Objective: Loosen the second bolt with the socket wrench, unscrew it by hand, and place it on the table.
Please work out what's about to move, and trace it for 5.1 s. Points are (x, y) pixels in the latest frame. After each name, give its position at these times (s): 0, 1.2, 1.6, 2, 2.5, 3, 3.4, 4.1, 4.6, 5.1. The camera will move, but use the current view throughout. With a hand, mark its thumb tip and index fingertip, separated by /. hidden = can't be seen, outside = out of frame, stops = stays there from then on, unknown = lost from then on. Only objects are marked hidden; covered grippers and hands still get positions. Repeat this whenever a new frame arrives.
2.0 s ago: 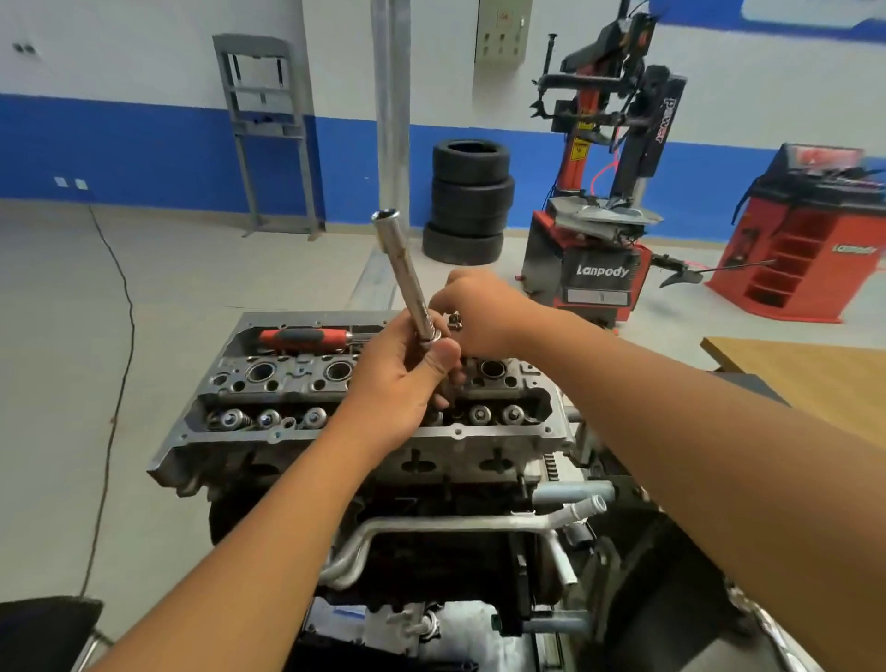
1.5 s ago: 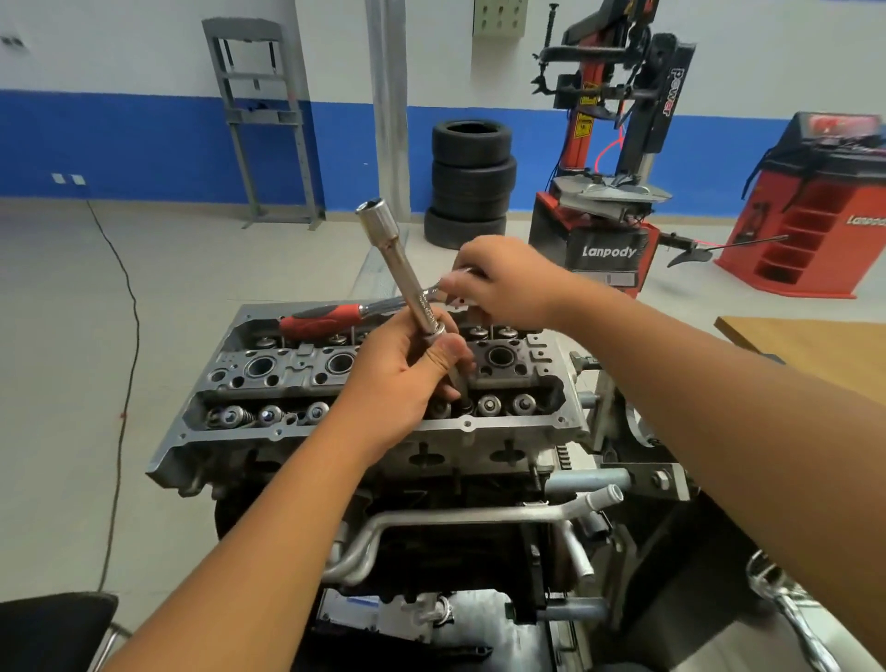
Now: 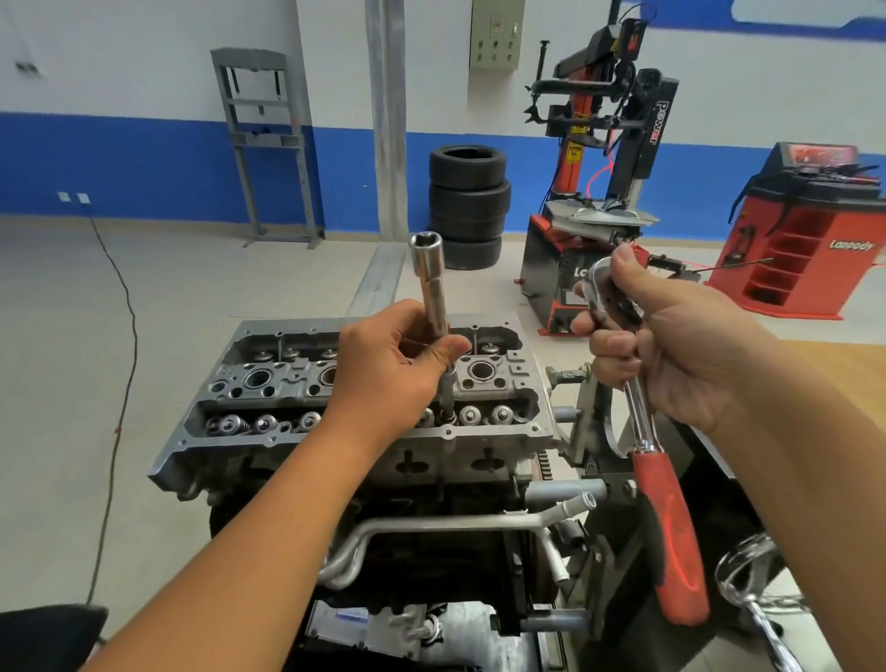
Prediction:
ratchet wrench with red handle: (644, 438) (676, 298) (645, 294) (545, 311) (657, 286) (648, 274) (699, 307) (678, 259) (667, 243) (657, 232)
long chrome socket bit: (433, 288) (467, 264) (473, 257) (474, 264) (474, 261) (455, 270) (459, 263) hidden hidden hidden
left hand: (463, 338)/(449, 336) (479, 252)/(495, 296) (487, 249)/(493, 292) (495, 257)/(503, 267) (501, 256)/(496, 289) (490, 261)/(492, 291) (483, 265)/(483, 314) (428, 229)/(503, 291) (442, 221)/(510, 289) (452, 225)/(517, 296)
right hand: (611, 245)/(589, 285) (473, 198)/(483, 189) (488, 200)/(487, 221) (491, 209)/(485, 207) (489, 199)/(495, 225) (463, 212)/(469, 223) (443, 199)/(533, 275) (421, 226)/(536, 252) (424, 222)/(535, 240) (433, 217)/(535, 229)

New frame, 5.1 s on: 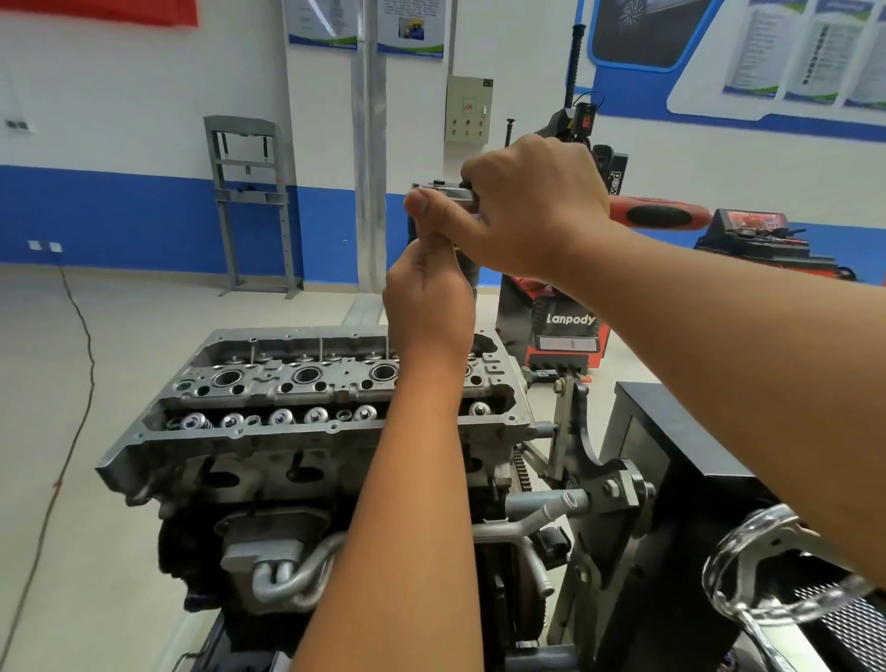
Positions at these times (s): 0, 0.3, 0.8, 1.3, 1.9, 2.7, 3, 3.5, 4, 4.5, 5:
ratchet wrench with red handle: (611, 208) (601, 204) (583, 199) (470, 196) (639, 236) (454, 214) (613, 179) (376, 225) (344, 346) (312, 355) (312, 355)
long chrome socket bit: hidden hidden hidden (435, 231) (441, 233) (417, 242) (400, 239) (407, 279) (402, 276) (446, 266) (429, 272)
left hand: (428, 207)/(489, 270) (426, 205)/(482, 266) (424, 206)/(479, 269) (448, 214)/(461, 280) (452, 210)/(490, 274) (424, 224)/(471, 273) (419, 230)/(428, 291) (418, 293)/(437, 331) (411, 293)/(436, 323) (448, 324)/(449, 304) (435, 354)/(443, 329)
right hand: (410, 193)/(504, 215) (413, 190)/(496, 209) (413, 189)/(485, 204) (441, 173)/(464, 205) (450, 193)/(494, 185) (439, 214)/(408, 178) (426, 206)/(384, 181) (405, 246)/(377, 212) (401, 321)/(415, 330) (433, 310)/(422, 296) (433, 279)/(408, 296)

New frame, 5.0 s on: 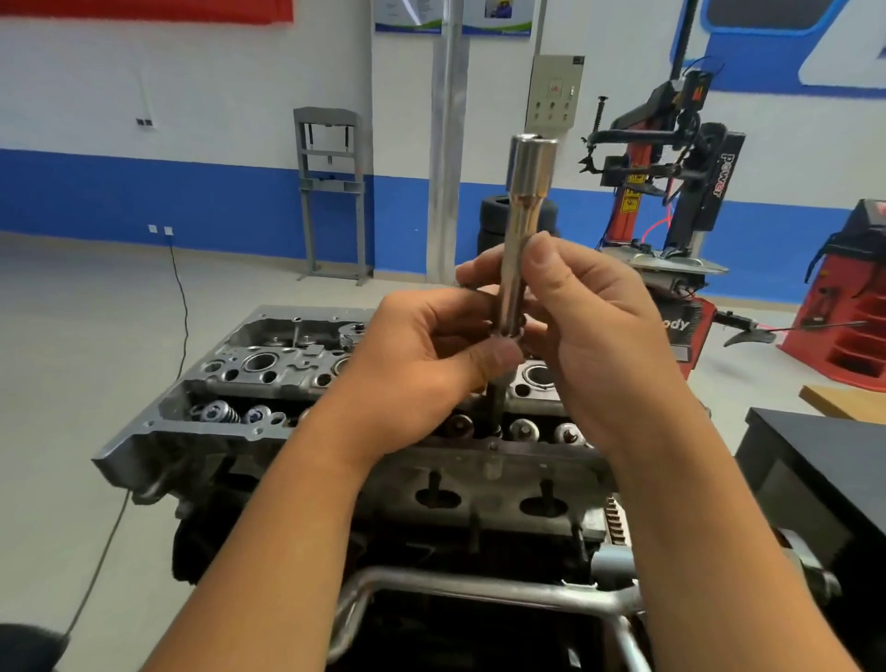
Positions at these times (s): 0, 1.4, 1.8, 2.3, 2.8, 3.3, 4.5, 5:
long chrome socket bit: (521, 229) (513, 234) (523, 231) (536, 231) (519, 231) (496, 227) (514, 221) (534, 224)
left hand: (517, 350)/(531, 316) (501, 330)/(526, 299) (507, 343)/(520, 302) (515, 349)/(525, 303) (507, 342)/(523, 303) (510, 344)/(524, 304) (503, 338)/(522, 304) (514, 334)/(531, 306)
right hand: (527, 238)/(486, 264) (494, 276)/(488, 289) (513, 276)/(501, 280) (525, 269)/(507, 281) (516, 272)/(496, 279) (502, 269)/(488, 283) (490, 282)/(498, 287) (507, 280)/(492, 284)

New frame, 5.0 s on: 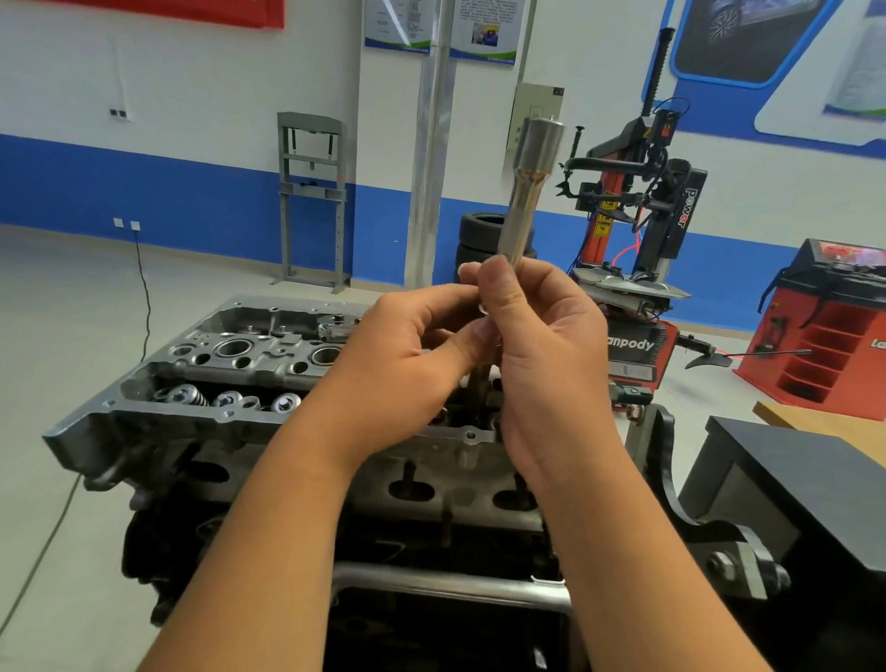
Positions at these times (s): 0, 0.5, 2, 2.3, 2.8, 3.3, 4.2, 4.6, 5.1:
long chrome socket bit: (519, 216) (517, 214) (522, 210) (515, 211) (526, 211) (511, 209) (506, 205) (496, 207) (504, 206)
left hand: (496, 324)/(512, 299) (490, 329)/(515, 293) (497, 328)/(508, 297) (500, 338)/(522, 291) (510, 333)/(521, 309) (494, 325)/(499, 304) (492, 330)/(496, 308) (498, 337)/(490, 310) (484, 330)/(498, 303)
right hand: (491, 268)/(476, 275) (514, 256)/(474, 273) (503, 260)/(490, 264) (517, 258)/(472, 269) (516, 258)/(488, 267) (510, 255)/(468, 272) (488, 257)/(473, 267) (481, 254)/(470, 270) (490, 261)/(480, 271)

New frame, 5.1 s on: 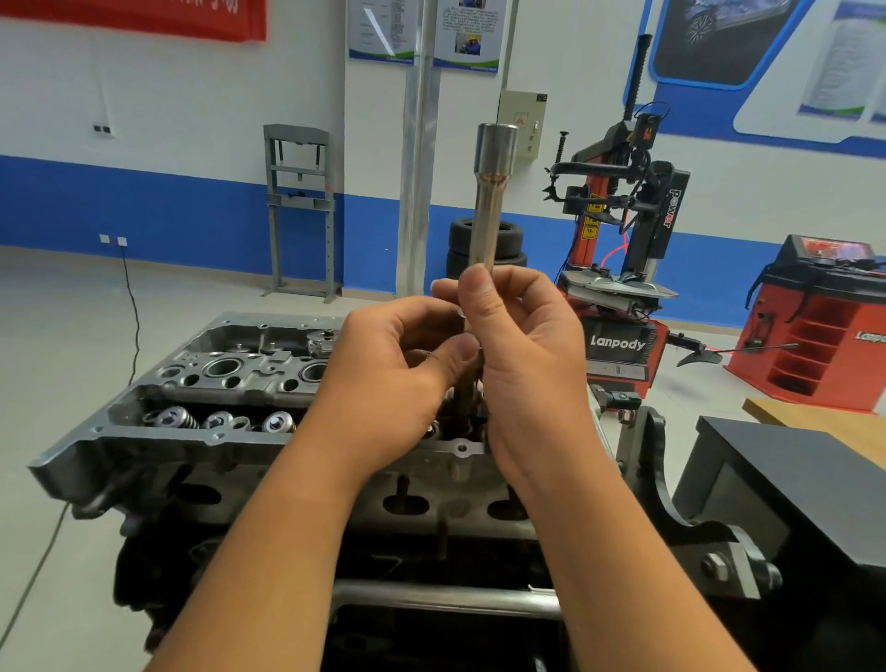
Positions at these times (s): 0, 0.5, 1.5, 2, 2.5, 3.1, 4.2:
left hand: (472, 343)/(484, 316) (484, 352)/(482, 326) (478, 329)/(502, 310) (464, 333)/(499, 313) (473, 342)/(501, 326) (473, 340)/(489, 319) (471, 331)/(499, 318)
right hand: (473, 277)/(465, 285) (458, 272)/(459, 285) (493, 265)/(455, 285) (507, 261)/(454, 292) (494, 266)/(452, 286) (499, 261)/(457, 277) (487, 268)/(448, 289)

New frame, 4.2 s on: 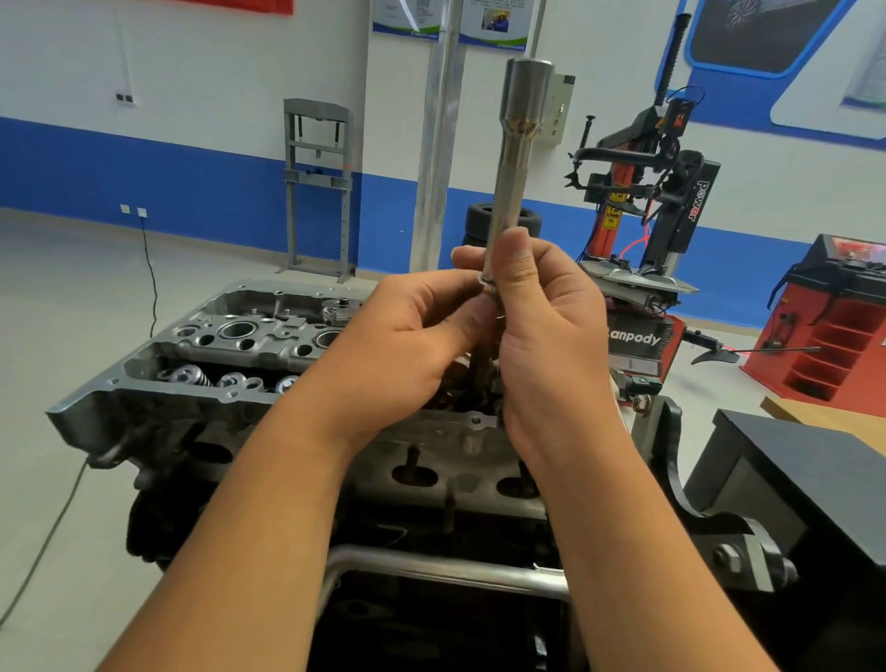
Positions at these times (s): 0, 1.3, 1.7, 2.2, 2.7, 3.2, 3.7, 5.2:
left hand: (491, 301)/(521, 291) (489, 304)/(523, 279) (503, 303)/(527, 291) (501, 318)/(531, 293) (503, 315)/(528, 286) (497, 305)/(523, 288) stops

